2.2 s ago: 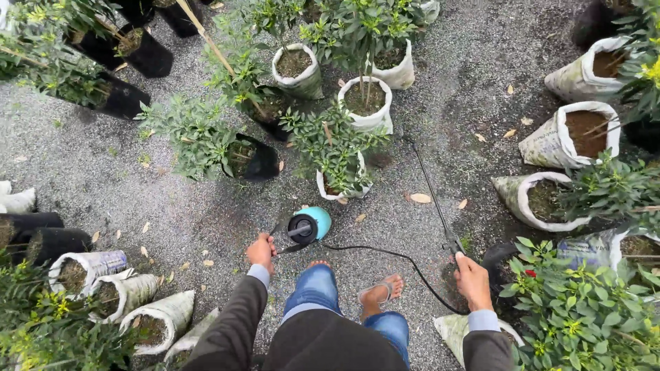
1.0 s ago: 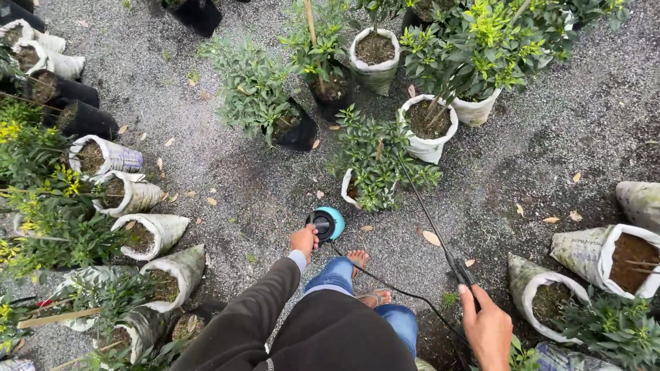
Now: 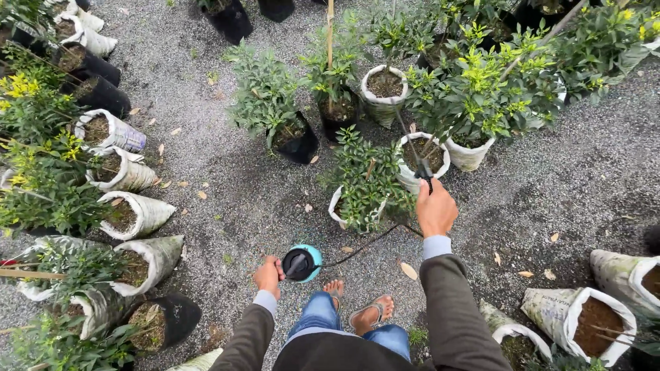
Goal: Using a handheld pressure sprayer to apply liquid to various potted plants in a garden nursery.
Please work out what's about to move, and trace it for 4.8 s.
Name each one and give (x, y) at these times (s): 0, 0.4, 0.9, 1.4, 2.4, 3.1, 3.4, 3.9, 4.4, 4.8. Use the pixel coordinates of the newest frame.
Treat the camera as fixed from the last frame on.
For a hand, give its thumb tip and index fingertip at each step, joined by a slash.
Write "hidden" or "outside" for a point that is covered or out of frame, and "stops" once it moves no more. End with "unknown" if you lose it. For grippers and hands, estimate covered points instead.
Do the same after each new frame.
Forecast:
turquoise sprayer tank with black pump top: (302, 263) (297, 272) (321, 268) (373, 270) (451, 275) (445, 263) (442, 255) (458, 235) (498, 206) (533, 191)
black spray wand with hose: (416, 155) (420, 201) (489, 242) (475, 253) (597, 211) outside (563, 229) (497, 203) (620, 178) (636, 178)
left hand: (277, 258)/(282, 264) (275, 270)/(279, 272) (299, 278)/(301, 283) (339, 282)/(345, 289) (426, 273)/(432, 286) (435, 258)/(441, 268) (437, 251)/(438, 260) (443, 235)/(446, 244) (487, 201)/(490, 207) (511, 183)/(516, 192)
right hand: (424, 182)/(431, 182) (433, 243)/(436, 243) (470, 293)/(464, 301) (476, 288)/(461, 283) (627, 268)/(613, 276) outside (573, 276)/(556, 275) (492, 234)/(483, 232) (607, 219)/(594, 231) (652, 197)/(638, 206)

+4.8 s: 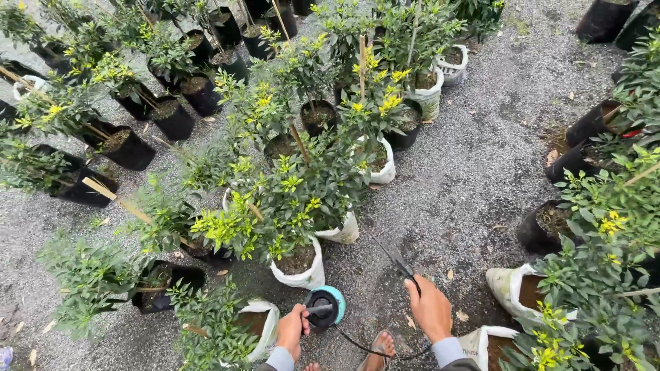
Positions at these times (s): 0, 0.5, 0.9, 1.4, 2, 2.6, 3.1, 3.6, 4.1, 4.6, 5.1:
turquoise sprayer tank with black pump top: (326, 306) (351, 293) (353, 293) (356, 257) (388, 208) (420, 183) (440, 167) (443, 160) (447, 136) (448, 114) (452, 108)
black spray wand with hose: (396, 263) (411, 274) (399, 266) (413, 206) (471, 157) (510, 118) (459, 158) (486, 117) (508, 95) (500, 41) (522, 39)
left hand: (303, 307)/(309, 316) (313, 286)/(319, 294) (322, 276)/(329, 283) (336, 258)/(341, 263) (375, 218)/(379, 223) (403, 189)/(409, 191) (414, 171)/(419, 173) (420, 158)/(424, 163) (431, 138)/(436, 139) (443, 122)/(449, 122) (449, 115)/(455, 114)
right hand: (409, 281)/(410, 288) (430, 295)/(433, 292) (430, 298)/(423, 304) (425, 229)/(416, 231) (490, 184)/(494, 198) (539, 133)/(540, 138) (482, 173)/(475, 179) (501, 131)/(491, 137) (527, 111)/(516, 118) (531, 55)/(532, 58) (556, 57)/(559, 56)

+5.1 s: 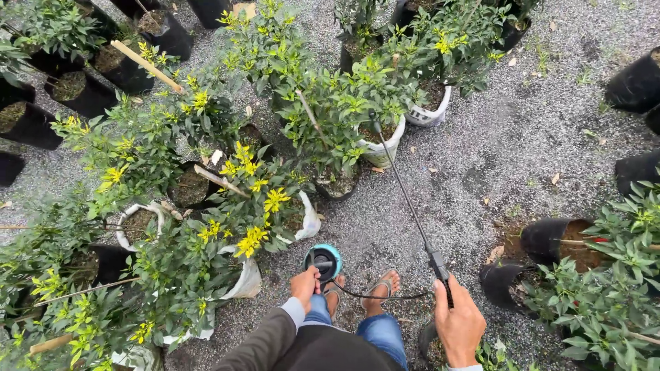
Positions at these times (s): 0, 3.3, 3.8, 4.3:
turquoise sprayer tank with black pump top: (324, 263) hidden hidden (477, 155)
black spray wand with hose: (419, 224) (499, 148) (522, 133) (532, 132)
right hand: (436, 287)/(448, 276) (507, 173)/(493, 177) (535, 164)/(527, 170) (545, 159)/(531, 167)

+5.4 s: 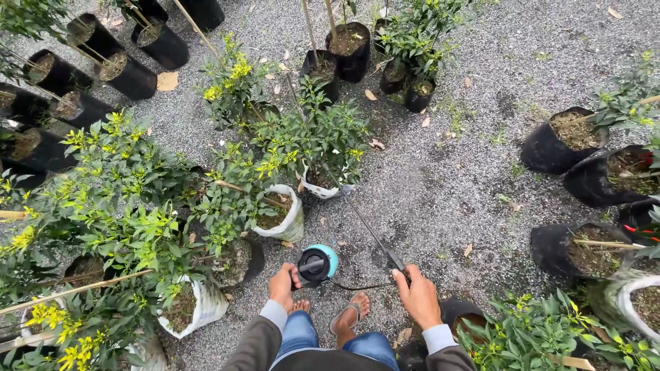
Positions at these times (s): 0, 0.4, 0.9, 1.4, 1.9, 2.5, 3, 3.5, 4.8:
turquoise sprayer tank with black pump top: (317, 265) (333, 258) (375, 221) (439, 160) (509, 128) (561, 120) (566, 102) (584, 93) (569, 118)
black spray wand with hose: (373, 235) (387, 235) (482, 238) (559, 185) (553, 193) (592, 177) (631, 182) (659, 160) (558, 208)
left hand: (293, 267)/(296, 270) (310, 248)/(312, 251) (350, 201)/(350, 205) (420, 141)/(422, 143) (479, 97)/(480, 99) (538, 78)/(538, 79) (545, 81)/(542, 84) (565, 77)/(562, 79) (574, 96)/(577, 96)
right hand: (396, 273)/(403, 276) (410, 270)/(406, 281) (462, 270)/(449, 273) (538, 218)/(520, 230) (535, 212)/(517, 205) (562, 183)/(556, 172) (609, 182)/(609, 168) (619, 161)/(595, 160) (538, 195)/(523, 201)

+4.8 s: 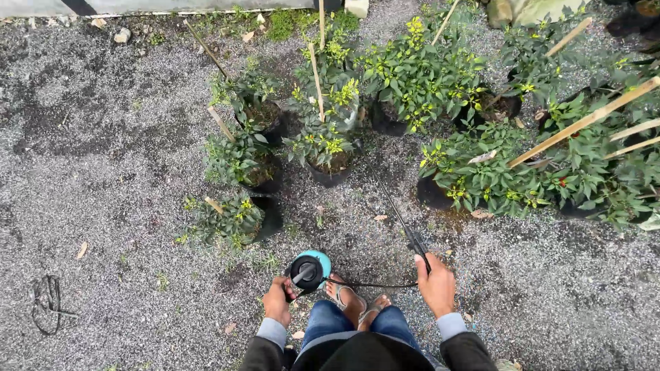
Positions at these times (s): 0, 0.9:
turquoise sprayer tank with black pump top: (309, 270) (301, 258)
black spray wand with hose: (408, 233) (353, 186)
left hand: (286, 281)/(288, 280) (269, 278)/(274, 284)
right hand: (420, 257)/(423, 259) (357, 204)/(347, 207)

